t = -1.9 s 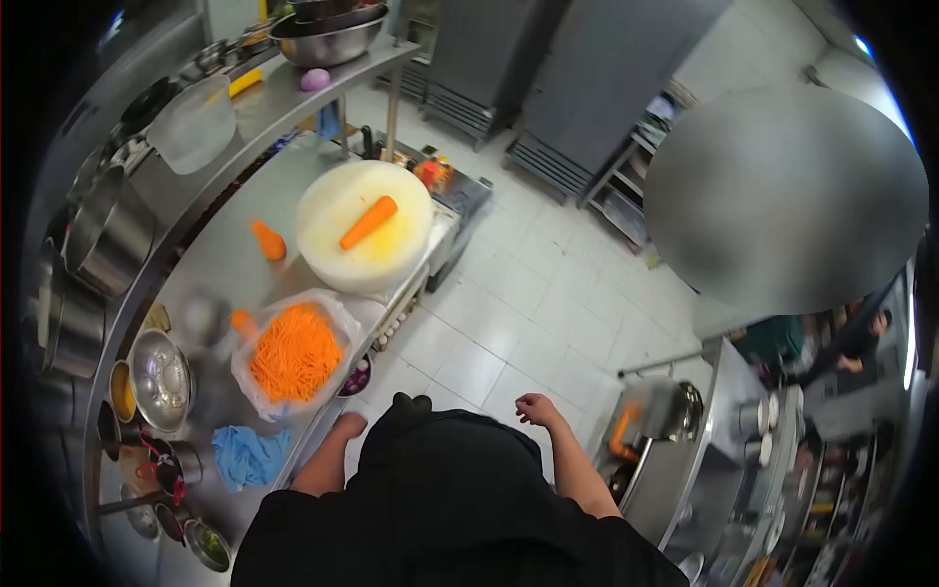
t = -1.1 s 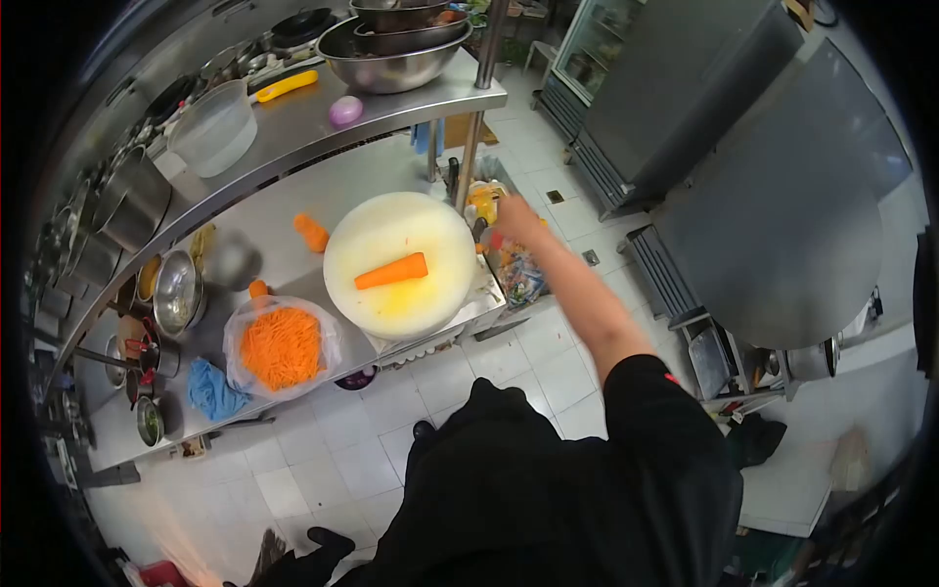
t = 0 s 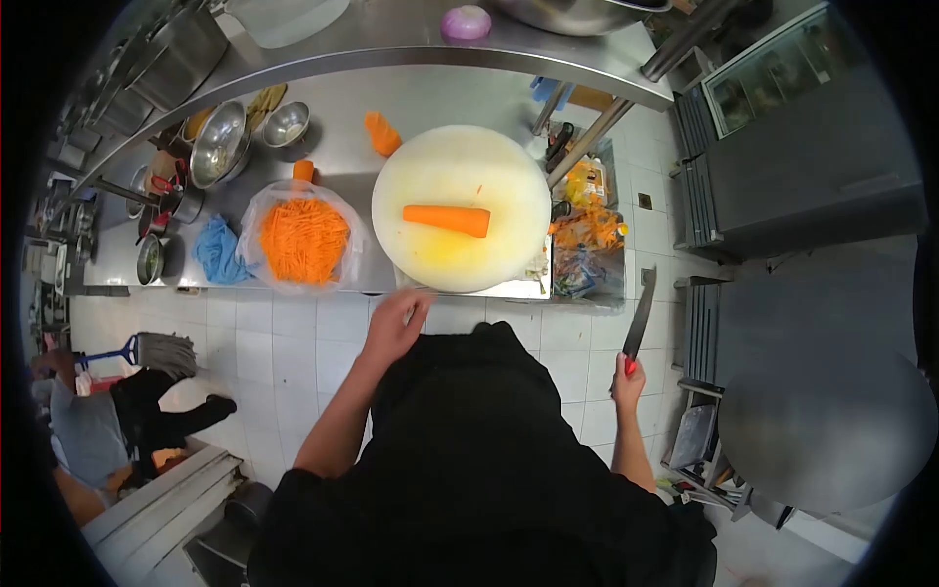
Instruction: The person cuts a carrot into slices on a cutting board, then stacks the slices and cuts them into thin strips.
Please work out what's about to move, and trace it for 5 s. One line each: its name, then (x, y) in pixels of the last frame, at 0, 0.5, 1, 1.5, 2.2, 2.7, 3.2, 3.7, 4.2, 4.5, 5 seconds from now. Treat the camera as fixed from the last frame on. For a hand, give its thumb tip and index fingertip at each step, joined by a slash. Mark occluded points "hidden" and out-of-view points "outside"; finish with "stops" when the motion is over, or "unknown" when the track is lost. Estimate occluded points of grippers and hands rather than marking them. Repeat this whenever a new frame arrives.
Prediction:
red-handled kitchen knife: (638, 326) (539, 252) (505, 241) (486, 227) (498, 240) (477, 230) (471, 224) (475, 226) (477, 229) (492, 246) (492, 248)
long peeled carrot: (448, 219) (451, 227) (436, 221) (434, 220) (433, 220) stops
left hand: (424, 305)/(428, 294) (449, 240)/(466, 215) (470, 248)/(478, 237) stops
right hand: (618, 355)/(618, 367) (544, 302)/(553, 305) (545, 280)/(552, 275) (522, 257)/(528, 250) (536, 275)/(543, 269) (506, 263)/(514, 257) (500, 258)/(509, 251) (509, 261)/(520, 256) (508, 267)/(519, 260) (523, 287)/(533, 280) (525, 289)/(536, 284)

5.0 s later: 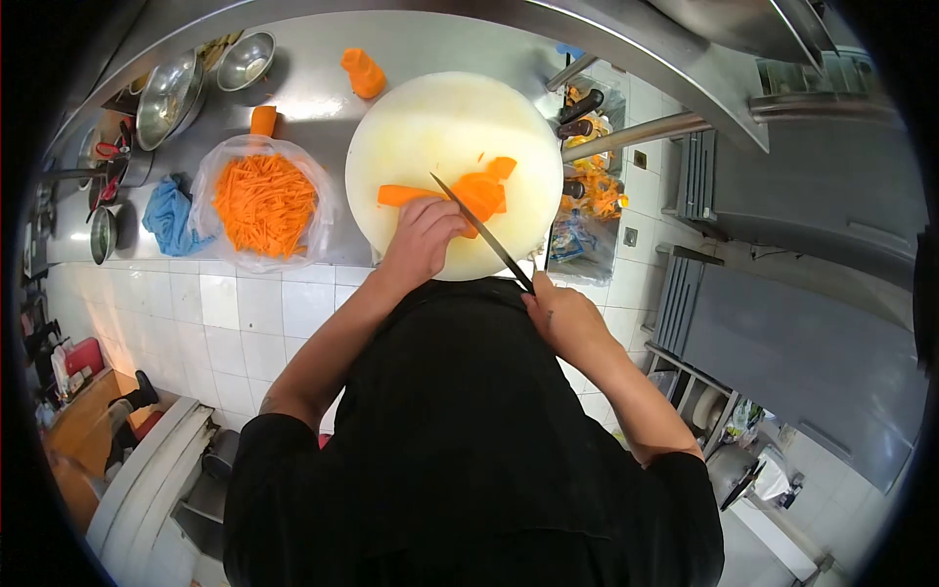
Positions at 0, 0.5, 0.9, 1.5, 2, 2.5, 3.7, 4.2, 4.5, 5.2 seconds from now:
red-handled kitchen knife: (493, 242) (494, 246) (474, 223) (470, 221) (455, 211) (490, 251) (473, 233) (444, 209) (475, 239) (475, 239)
left hand: (455, 231)/(459, 225) (453, 231)/(457, 224) (447, 229)/(453, 222) (443, 226)/(450, 222) (437, 223)/(444, 217) (431, 226)/(445, 219) (417, 226)/(434, 217) (416, 227)/(432, 217) stops
right hand: (526, 298)/(539, 292) (527, 301)/(541, 295) (508, 277)/(521, 272) (502, 272)/(516, 266) (482, 261)/(494, 253) (523, 305)/(537, 300) (508, 285)/(522, 279) (477, 257)/(489, 249) (509, 291)/(524, 285) (511, 292)/(524, 286)

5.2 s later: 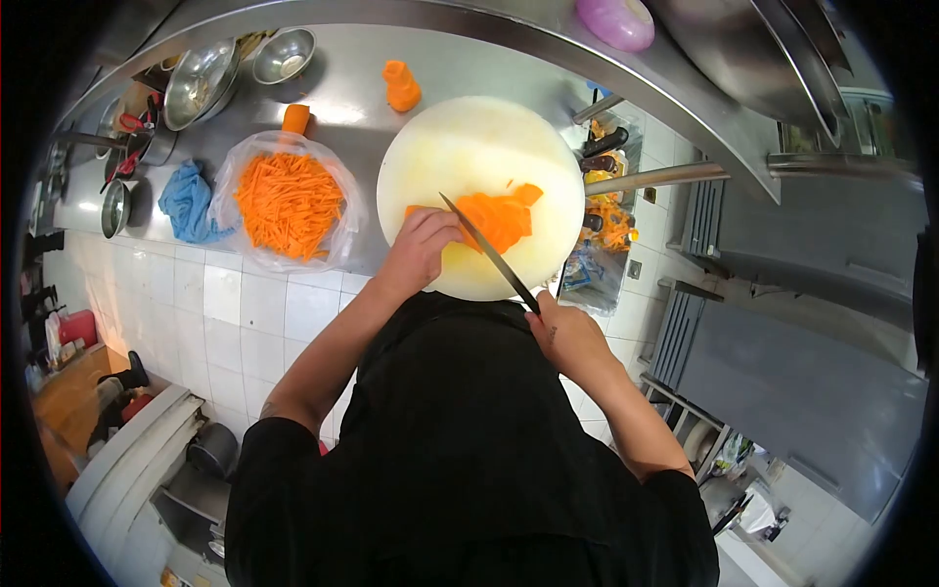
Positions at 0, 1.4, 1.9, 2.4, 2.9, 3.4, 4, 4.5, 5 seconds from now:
red-handled kitchen knife: (500, 263) (567, 199) (557, 182) (555, 179) (558, 175) stops
long peeled carrot: (428, 213) (429, 168) (458, 150) (458, 150) (458, 150) (458, 150) (462, 151) (501, 123) (500, 123)
stack of long carrot slices: hidden (473, 226) (482, 229) (479, 232) (426, 201) (435, 198) (444, 212) (444, 212) (458, 156)
left hand: (438, 243)/(455, 236) (420, 188)/(421, 168) (466, 233)/(485, 207) (470, 250)/(494, 216) (421, 202)/(424, 186) (401, 209)/(451, 196) (447, 187)/(480, 167) (462, 147)/(491, 111) (443, 164)/(470, 140)
right hand: (531, 317)/(543, 312) (570, 260)/(583, 234) (558, 240)/(570, 209) stops

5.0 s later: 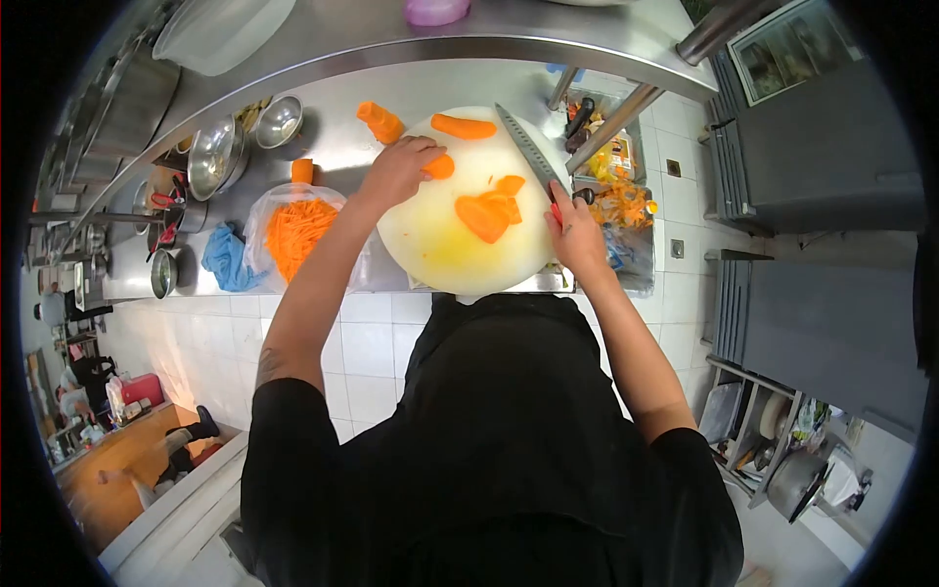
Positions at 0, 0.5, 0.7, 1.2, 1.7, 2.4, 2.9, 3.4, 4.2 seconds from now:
red-handled kitchen knife: (536, 160) (543, 160) (540, 160) (538, 160) (538, 161) (536, 162) (567, 195) (566, 200) (563, 202)
stack of oval carrot slices: (480, 217) (486, 223) (457, 226) (400, 213) (398, 208) (412, 194) stops
left hand: (425, 178)/(442, 150) (480, 231)/(496, 215) (458, 231)/(464, 214) (393, 226)/(415, 204) (389, 229)/(412, 209) (394, 214)/(422, 198) (492, 209)/(502, 191) (496, 226)/(488, 193) (511, 232)/(501, 216)
right hand: (548, 216)/(555, 183) (551, 218)/(559, 185) (551, 216)/(558, 182) (551, 215)/(557, 182) (551, 216)/(558, 183) (550, 218)/(556, 183) (573, 248)/(578, 223) (570, 252)/(577, 223) (567, 255)/(575, 228)

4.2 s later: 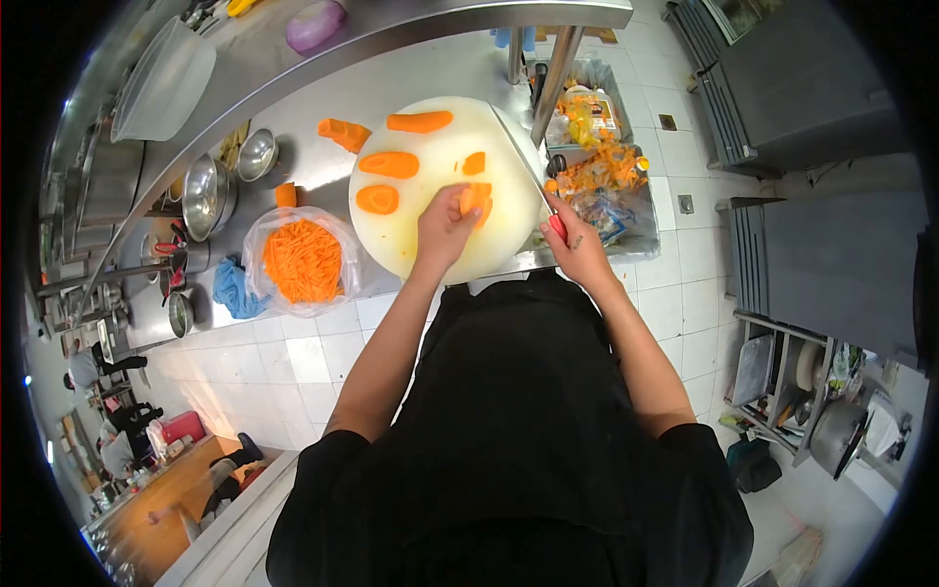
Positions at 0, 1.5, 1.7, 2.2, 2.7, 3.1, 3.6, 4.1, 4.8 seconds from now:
small carrot slice: (474, 163) (474, 163) (474, 163) (473, 162) (460, 202) (469, 206) hidden hidden hidden
tiny carrot end piece: hidden hidden hidden hidden (447, 157) (445, 157) (450, 182) hidden hidden
left hand: (482, 214)/(471, 200) (476, 229)/(484, 209) (478, 229)/(488, 205) (470, 162)/(467, 151) (457, 206)/(456, 199) (449, 176)/(441, 163) (449, 185)/(451, 176) (453, 209)/(460, 202) (466, 224)/(484, 198)
right hand: (544, 226)/(548, 197) (543, 247)/(548, 220) (549, 243)/(553, 215) stops

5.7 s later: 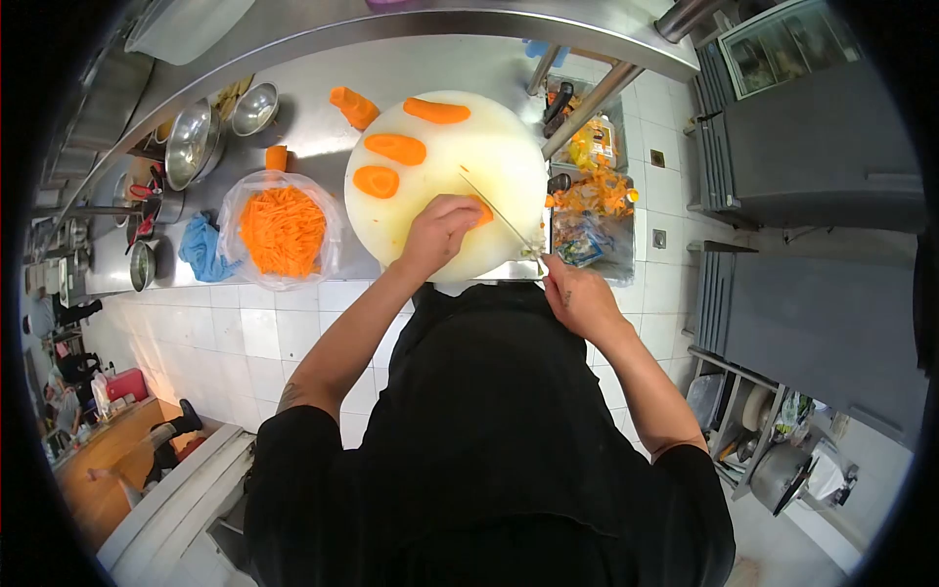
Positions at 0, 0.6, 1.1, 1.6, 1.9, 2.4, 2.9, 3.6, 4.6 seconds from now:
red-handled kitchen knife: (512, 229) (507, 228) (506, 227) (501, 226) (494, 221) (491, 221) (488, 221) stops
left hand: (469, 223)/(478, 215) (472, 225)/(479, 217) (470, 227)/(479, 223) (469, 228)/(476, 224) (469, 228)/(477, 225) (469, 227)/(474, 225) (466, 228)/(473, 227) (466, 229)/(471, 228) (461, 232)/(468, 233)
right hand: (549, 280)/(548, 263) (539, 281)/(539, 266) (541, 271)/(549, 267) (536, 273)/(541, 270) (534, 269)/(538, 265) (532, 266)/(536, 263) (523, 264)/(531, 260) (521, 266)/(529, 262) (516, 272)/(529, 266)

